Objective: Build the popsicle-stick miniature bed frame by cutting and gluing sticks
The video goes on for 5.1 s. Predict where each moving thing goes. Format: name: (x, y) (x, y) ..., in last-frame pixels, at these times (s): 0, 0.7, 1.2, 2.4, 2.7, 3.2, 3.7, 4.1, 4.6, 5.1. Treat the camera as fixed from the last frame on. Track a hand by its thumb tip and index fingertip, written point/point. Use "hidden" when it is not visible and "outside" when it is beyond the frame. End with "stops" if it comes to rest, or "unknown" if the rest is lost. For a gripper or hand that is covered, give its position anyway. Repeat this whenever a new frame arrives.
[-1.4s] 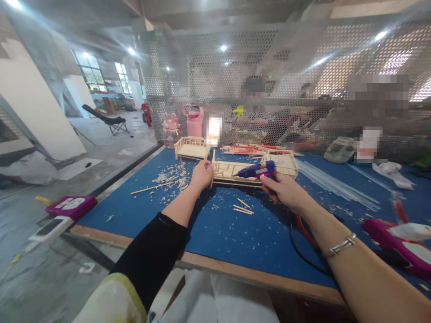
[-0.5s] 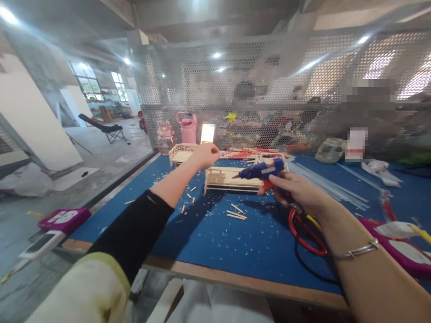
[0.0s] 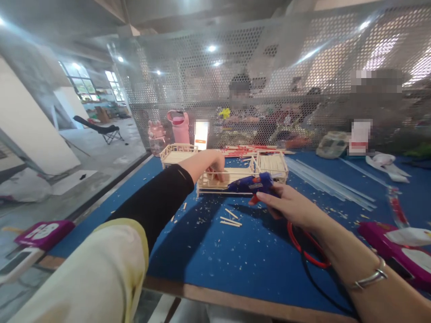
blue hot glue gun: (255, 183) (243, 184) (243, 185) (242, 192) (240, 191) (235, 193) (236, 192) (235, 194) (239, 190) (282, 161)
long wooden stick bed frame: (228, 180) (228, 180) (228, 180) (223, 168) (221, 171) (221, 170) (222, 171) (221, 170) (220, 171) (231, 182)
left hand: (222, 178)/(222, 175) (186, 149)/(185, 148) (191, 165)/(192, 159) (203, 178)/(199, 189) (204, 181)/(198, 192) (203, 181)/(197, 192) (204, 182)/(198, 192) (204, 182)/(198, 191) (204, 181)/(198, 191) (206, 193)/(201, 195)
right hand: (254, 194)/(251, 198) (245, 193)/(245, 198) (246, 194)/(243, 192) (252, 204)/(242, 187) (253, 202)/(244, 184) (250, 203)/(241, 191) (249, 201)/(242, 189) (250, 204)/(242, 193) (251, 200)/(244, 190) (283, 165)/(283, 158)

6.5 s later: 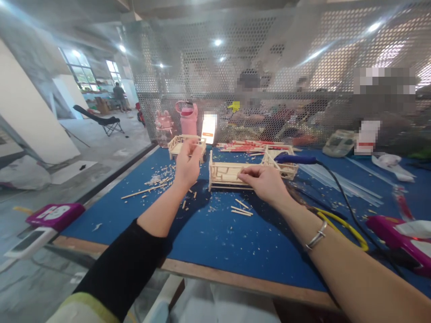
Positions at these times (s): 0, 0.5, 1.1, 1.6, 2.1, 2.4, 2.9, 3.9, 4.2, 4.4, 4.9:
left hand: (200, 146)/(201, 139) (216, 159)/(220, 161) stops
right hand: (239, 176)/(239, 179) (236, 176)/(233, 178) (235, 176)/(233, 180) (235, 175)/(233, 179) (234, 175)/(233, 180) (234, 177)/(233, 180) (233, 174)/(231, 181) (233, 175)/(231, 181) (233, 174)/(231, 181) (233, 174)/(231, 182) (232, 175)/(231, 177)

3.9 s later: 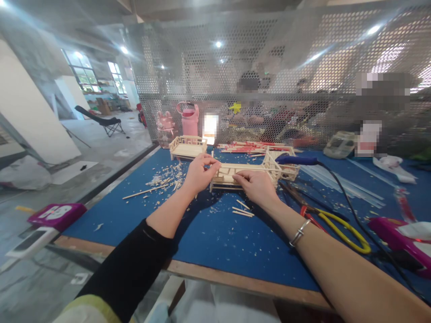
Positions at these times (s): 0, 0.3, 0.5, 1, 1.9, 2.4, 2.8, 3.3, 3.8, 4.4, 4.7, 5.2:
left hand: (219, 164)/(220, 167) (219, 163)/(221, 166) (219, 164)/(220, 166) (217, 161)/(220, 164) (234, 168)/(235, 169) (228, 174)/(235, 169) (189, 155)/(192, 141) (176, 159)/(176, 148) (175, 161)/(178, 144) (191, 162)/(193, 155) (185, 156)/(188, 158) (220, 167)/(223, 156)
right hand: (234, 175)/(232, 181) (234, 175)/(232, 182) (234, 175)/(232, 183) (233, 175)/(232, 178) (236, 175)/(231, 183) (236, 175)/(230, 181) (254, 174)/(245, 176) (270, 161)/(267, 154) (266, 163)/(264, 154) (261, 165)/(259, 157) (261, 166)/(258, 158) (251, 169)/(243, 166)

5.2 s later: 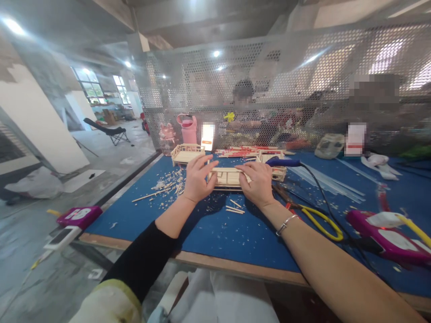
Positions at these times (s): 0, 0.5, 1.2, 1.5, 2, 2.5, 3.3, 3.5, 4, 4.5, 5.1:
left hand: (215, 172)/(217, 162) (226, 176)/(227, 170) (225, 174)/(227, 171) (224, 176)/(227, 171) (216, 174)/(223, 160) (207, 166)/(211, 163) (210, 171)/(214, 172) (211, 171)/(214, 172) (224, 178)/(229, 172) (224, 178)/(229, 170) (173, 168)/(164, 150)
right hand: (242, 173)/(235, 170) (237, 174)/(230, 171) (236, 174)/(230, 172) (236, 174)/(230, 172) (239, 174)/(235, 173) (234, 183)/(230, 183) (226, 180)/(226, 187) (226, 181)/(227, 187) (229, 179)/(227, 186) (228, 178)/(228, 186) (253, 165)/(258, 178)

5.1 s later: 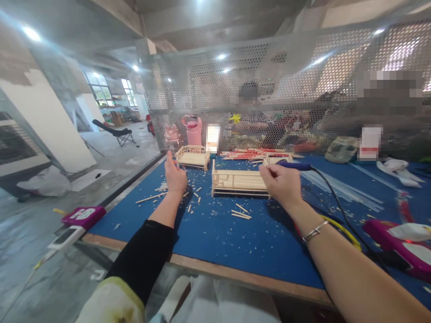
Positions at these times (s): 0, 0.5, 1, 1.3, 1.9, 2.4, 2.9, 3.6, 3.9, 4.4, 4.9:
short wooden stick piece: hidden hidden (200, 189) (206, 165) (231, 190) (234, 188) (231, 190) (234, 207) stops
left hand: (178, 169)/(170, 150) (191, 186)/(194, 186) (196, 189)/(196, 192) (201, 166)/(207, 164) (234, 195)/(236, 176) (216, 173)/(217, 169) (231, 192)/(227, 199) (230, 208)/(230, 211) (218, 174)/(215, 181) (223, 182)/(233, 173) (205, 165)/(203, 152)
right hand: (262, 167)/(266, 181) (236, 200)/(246, 208) (250, 178)/(260, 190) (243, 180)/(252, 192) (232, 194)/(229, 196) (233, 188)/(232, 190) (233, 188)/(231, 190) (245, 201)/(255, 208) (251, 211)/(251, 214) (248, 183)/(247, 186) (280, 168)/(276, 161)

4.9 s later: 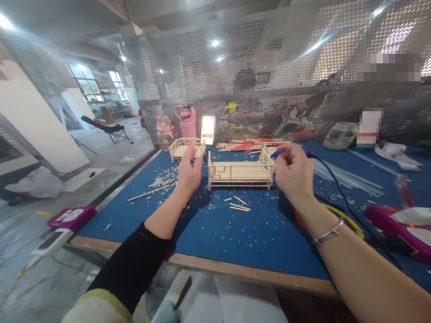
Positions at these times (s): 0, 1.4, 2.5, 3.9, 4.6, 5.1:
thin cut wooden stick: (240, 200) (240, 200) hidden hidden (234, 181) (233, 181)
left hand: (199, 158)/(196, 145) (211, 171)/(211, 164) (186, 178)/(187, 179) (203, 157)/(202, 166) (231, 180)/(231, 186) (231, 181)/(232, 188)
right hand: (278, 157)/(273, 150) (258, 178)/(261, 159) (227, 200)/(224, 201) (232, 188)/(230, 193) (231, 188)/(236, 183) (232, 187)/(228, 191)

